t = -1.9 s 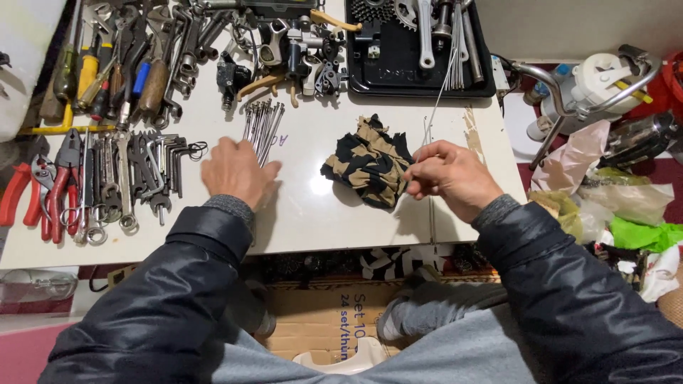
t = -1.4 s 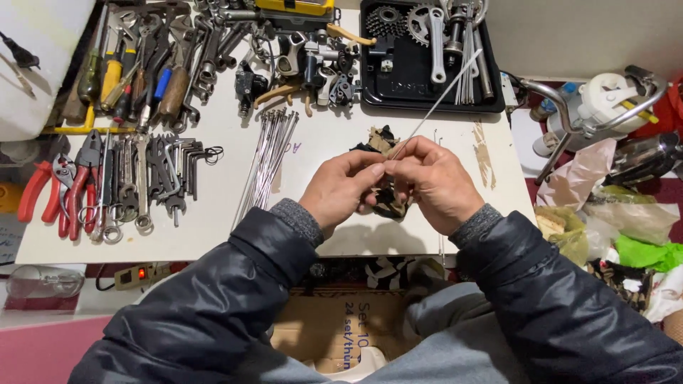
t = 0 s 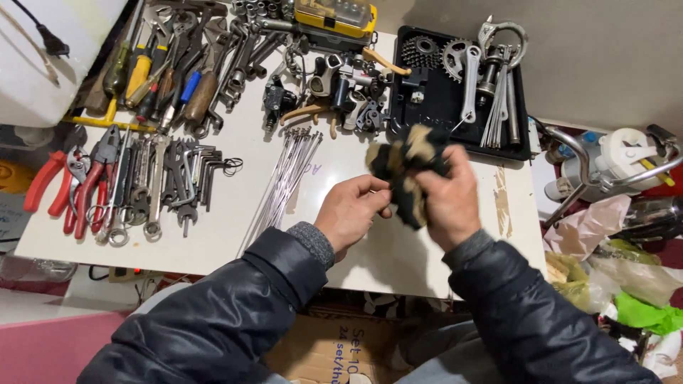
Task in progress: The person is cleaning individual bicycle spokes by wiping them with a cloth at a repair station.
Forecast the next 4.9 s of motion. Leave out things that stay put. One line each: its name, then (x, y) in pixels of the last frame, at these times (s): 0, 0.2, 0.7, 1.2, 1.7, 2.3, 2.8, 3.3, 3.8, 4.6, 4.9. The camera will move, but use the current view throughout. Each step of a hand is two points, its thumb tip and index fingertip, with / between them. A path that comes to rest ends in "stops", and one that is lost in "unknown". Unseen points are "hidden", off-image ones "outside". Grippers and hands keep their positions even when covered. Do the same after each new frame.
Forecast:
black and tan cloth: (410, 171) (467, 146) (448, 179) (431, 201) (461, 176) (474, 171) (461, 178) (466, 173) (421, 201) (427, 189) (409, 197)
single bicycle spoke: (422, 163) (436, 169) (440, 180) (432, 170) (438, 187) (449, 190) (440, 188) (444, 186) (405, 150) (376, 127) (437, 159)
left hand: (388, 195)/(393, 191) (392, 205)/(395, 202) (403, 208)/(403, 207) (391, 210)/(392, 209) (394, 218)/(396, 217) (406, 223)/(413, 226) (398, 215)/(398, 213) (394, 217)/(403, 224) (374, 195)/(374, 196) (373, 182)/(370, 183) (399, 188)/(401, 217)
right hand: (412, 174)/(427, 158) (467, 145)/(482, 131) (445, 180)/(462, 163) (430, 188)/(420, 182) (476, 150)/(469, 139) (492, 142)/(476, 135) (480, 152)/(469, 145) (491, 147)/(475, 139) (427, 193)/(431, 190) (480, 154)/(459, 155) (421, 186)/(409, 182)

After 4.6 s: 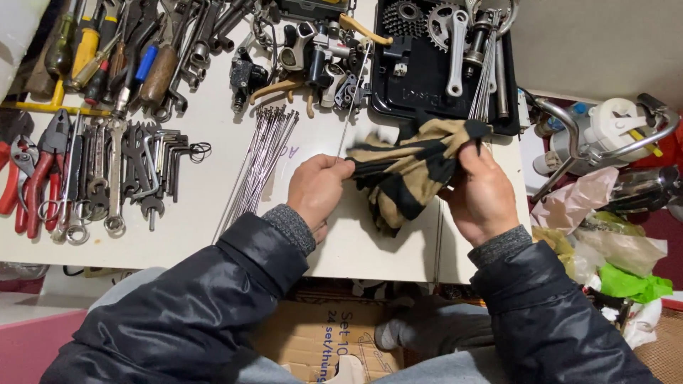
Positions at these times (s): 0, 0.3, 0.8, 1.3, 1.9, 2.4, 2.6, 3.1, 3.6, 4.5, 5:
black and tan cloth: (408, 171) (388, 180) (430, 168) (433, 167) (434, 166) (432, 163) (430, 170) (400, 189) (423, 178) (414, 187) (417, 184)
single bicycle spoke: (352, 105) (418, 138) (436, 163) (445, 163) (442, 161) (441, 157) (440, 154) (437, 138) (437, 147) (443, 148) (444, 148)
left hand: (351, 164)/(348, 166) (379, 171)/(382, 201) (381, 198)/(383, 220) (392, 203)/(386, 223) (393, 196)/(386, 209) (394, 190)/(389, 202) (392, 183)/(386, 200) (393, 180)/(394, 201) (386, 187)/(395, 211) (396, 188)/(393, 207) (394, 183)/(390, 199)
right hand: (464, 131)/(442, 133) (401, 168)/(389, 163) (473, 129)/(454, 115) (486, 133)/(470, 117) (485, 130)/(462, 115) (481, 129)/(465, 112) (459, 135)/(440, 122) (412, 157)/(408, 156) (442, 147)/(439, 127) (431, 153)/(426, 148) (437, 151)/(430, 142)

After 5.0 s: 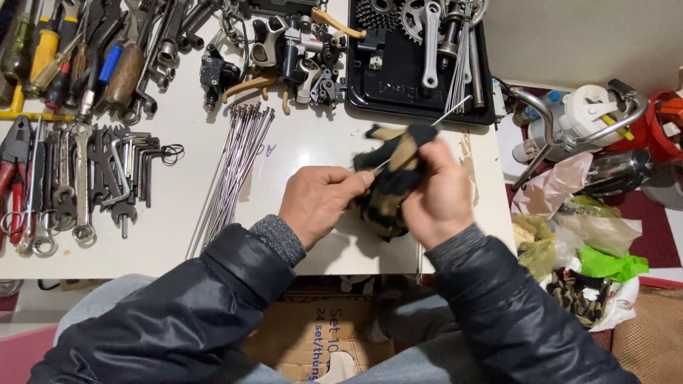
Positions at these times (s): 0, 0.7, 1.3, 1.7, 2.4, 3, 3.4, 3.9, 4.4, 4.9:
black and tan cloth: (392, 174) (387, 176) (393, 173) (419, 157) (420, 162) (409, 168) (411, 172) (419, 178) (415, 176) (412, 186)
single bicycle spoke: (417, 137) (418, 135) (419, 133) (420, 146) (419, 151) (407, 146) (395, 143) (387, 155) (394, 165) (391, 166)
left hand: (370, 175)/(368, 191) (367, 170)/(365, 182) (368, 169)/(367, 181) (367, 181)/(365, 195) (372, 190)/(371, 215) (361, 182)/(356, 204) (339, 173)/(334, 196) (327, 175)/(321, 200) (339, 202)/(341, 220) (338, 202)/(339, 221)
right hand: (409, 140)/(402, 130) (406, 146)/(395, 131) (414, 138)/(404, 129) (457, 117)/(459, 104) (446, 119)/(451, 111) (431, 122)/(435, 108) (454, 119)/(450, 112) (445, 127)/(440, 131) (461, 120)/(451, 139) (466, 128)/(459, 142)

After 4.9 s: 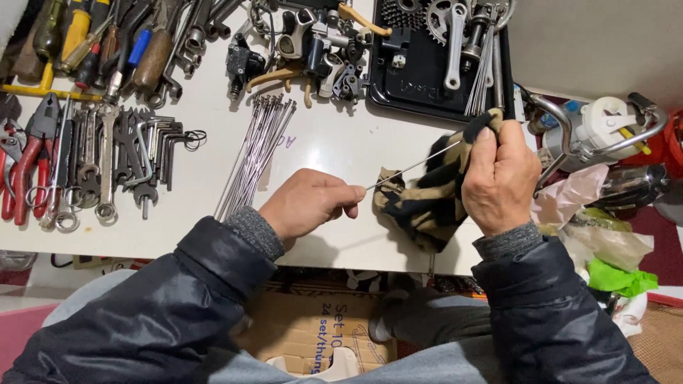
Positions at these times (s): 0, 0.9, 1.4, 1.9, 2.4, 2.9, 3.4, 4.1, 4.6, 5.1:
black and tan cloth: (432, 187) (390, 195) (400, 176) (426, 169) (400, 184) (432, 162) (417, 159) (393, 173) (414, 167) (436, 157)
single bicycle spoke: (414, 165) (377, 151) (392, 69) (439, 150) (431, 125) (428, 148) (426, 151) (419, 140) (424, 153) (428, 163)
left hand: (360, 197)/(359, 216) (371, 132)/(360, 108) (372, 139)/(377, 119) (386, 193)/(397, 180) (382, 187)/(385, 178) (373, 198)/(371, 187) (376, 200)/(378, 194) (375, 192)/(372, 181) (378, 199)/(383, 194) (375, 205)/(386, 208)
right hand: (492, 131)/(483, 145) (410, 164)/(398, 173) (433, 139)/(421, 143) (465, 123)/(455, 112) (397, 145)/(394, 147) (474, 104)/(471, 101) (457, 114)/(451, 112) (418, 136)/(416, 142) (430, 126)/(424, 119) (482, 111)/(480, 108)

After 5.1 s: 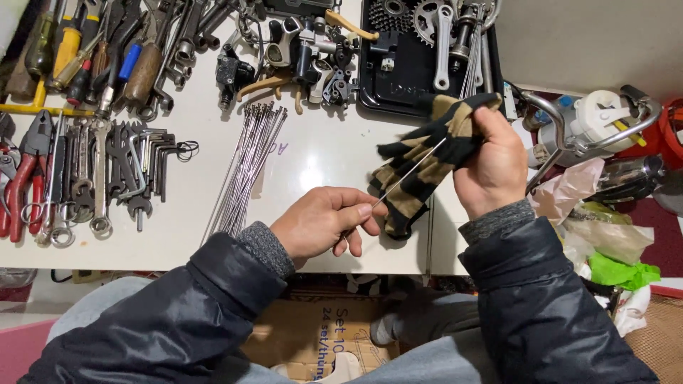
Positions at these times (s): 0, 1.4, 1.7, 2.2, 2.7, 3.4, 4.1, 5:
black and tan cloth: (427, 158) (411, 166) (403, 164) (413, 167) (432, 156) (409, 165) (383, 185) (398, 181)
single bicycle spoke: (418, 164) (418, 168) (415, 165) (418, 168) (427, 177) (418, 166) (409, 145) (417, 149)
left hand: (368, 208)/(380, 210) (381, 231)/(384, 225) (380, 227)/(381, 218) (377, 230)/(375, 223) (380, 230)/(388, 231) (383, 216)/(385, 215) (374, 207)/(366, 200) (374, 214)/(368, 202)
right hand: (470, 110)/(467, 107) (448, 126)/(439, 101) (444, 122)/(436, 109) (455, 124)/(446, 113) (484, 111)/(473, 99) (447, 124)/(435, 115) (401, 154)/(387, 148) (414, 139)/(402, 130)

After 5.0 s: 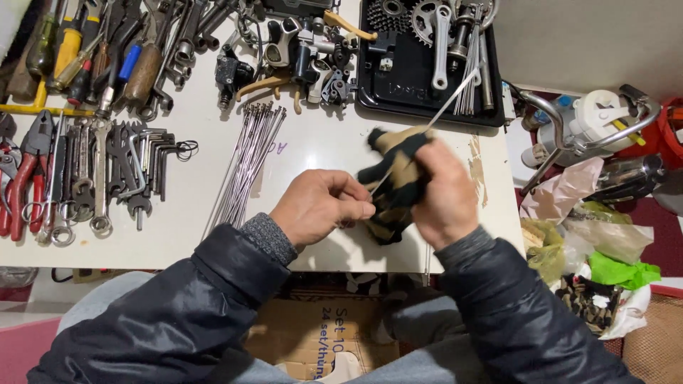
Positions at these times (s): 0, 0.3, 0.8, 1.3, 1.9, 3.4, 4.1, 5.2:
black and tan cloth: (395, 179) (394, 174) (413, 167) (416, 164) (383, 184) (410, 181) (387, 195) (377, 203)
single bicycle spoke: (414, 147) (415, 151) (421, 153) (423, 161) (398, 148) (349, 171) (297, 187) (279, 190)
left hand: (372, 212)/(366, 200) (376, 214)/(371, 202) (372, 206)/(383, 205) (372, 220)/(381, 218) (375, 212)/(378, 206) (343, 166)/(345, 170) (350, 171)/(338, 197) (350, 181)/(326, 208)
right hand: (410, 137)/(399, 129) (424, 137)/(421, 140) (424, 133)/(426, 114) (452, 119)/(455, 117) (379, 150)/(377, 155) (423, 144)/(426, 136) (401, 169)/(397, 155) (393, 193)/(373, 179)

